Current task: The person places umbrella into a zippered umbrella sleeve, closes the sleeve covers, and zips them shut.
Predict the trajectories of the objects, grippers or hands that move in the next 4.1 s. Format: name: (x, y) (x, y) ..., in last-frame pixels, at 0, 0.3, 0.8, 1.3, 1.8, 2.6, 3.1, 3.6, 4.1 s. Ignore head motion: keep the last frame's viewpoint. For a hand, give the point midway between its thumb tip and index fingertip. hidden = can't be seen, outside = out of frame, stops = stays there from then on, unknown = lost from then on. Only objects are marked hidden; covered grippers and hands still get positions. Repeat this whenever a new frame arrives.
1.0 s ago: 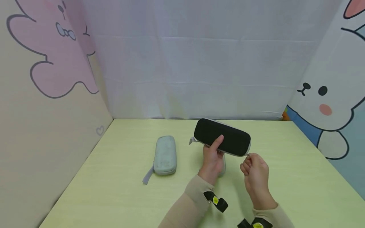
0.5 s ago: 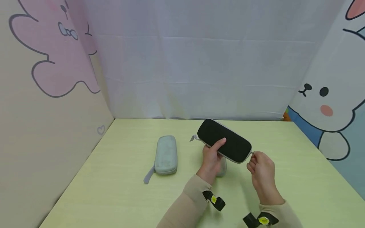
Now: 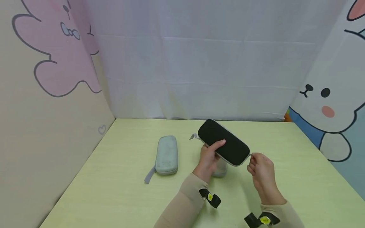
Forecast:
black zippered umbrella case: (224, 142) (226, 147) (224, 145) (226, 149) (226, 150) (229, 158) (232, 164) (233, 146) (219, 141)
left hand: (221, 140) (224, 144) (221, 140) (223, 143) (225, 146) (229, 154) (233, 162) (219, 148) (214, 138)
right hand: (252, 157) (250, 156) (246, 157) (243, 159) (243, 158) (247, 156) (256, 151) (261, 151) (242, 156)

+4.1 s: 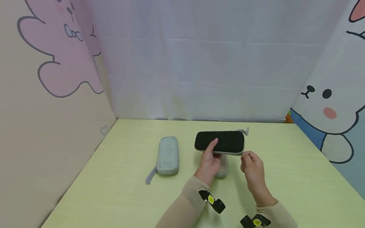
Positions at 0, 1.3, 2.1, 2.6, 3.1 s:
black zippered umbrella case: (220, 142) (227, 153) (246, 153) (251, 160) hidden
left hand: (215, 139) (223, 150) (242, 144) (246, 151) unknown
right hand: (242, 157) (253, 157) (259, 158) (258, 164) unknown

